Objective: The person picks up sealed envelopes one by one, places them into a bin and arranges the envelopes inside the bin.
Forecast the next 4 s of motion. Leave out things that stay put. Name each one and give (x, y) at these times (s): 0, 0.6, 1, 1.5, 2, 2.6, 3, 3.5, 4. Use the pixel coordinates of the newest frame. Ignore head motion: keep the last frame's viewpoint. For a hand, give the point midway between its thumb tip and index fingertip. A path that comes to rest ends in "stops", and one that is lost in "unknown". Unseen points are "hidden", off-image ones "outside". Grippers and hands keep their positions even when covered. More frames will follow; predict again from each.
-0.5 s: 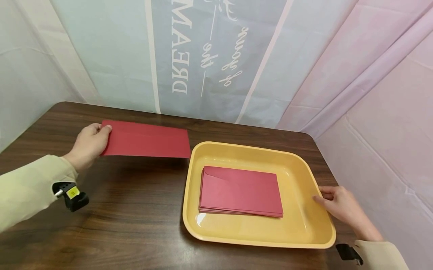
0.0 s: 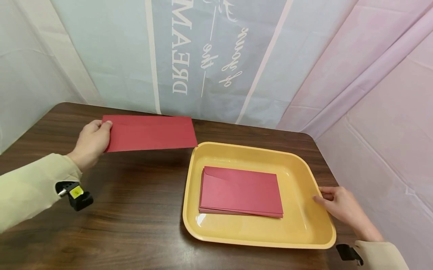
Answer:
red envelope: (150, 133) (182, 151) (212, 163) (236, 169) (243, 176) (242, 182) (242, 190) (242, 190) hidden
left hand: (111, 124) (149, 133) (180, 141) (207, 148) (221, 162) (217, 167) (212, 170) (212, 177) unknown

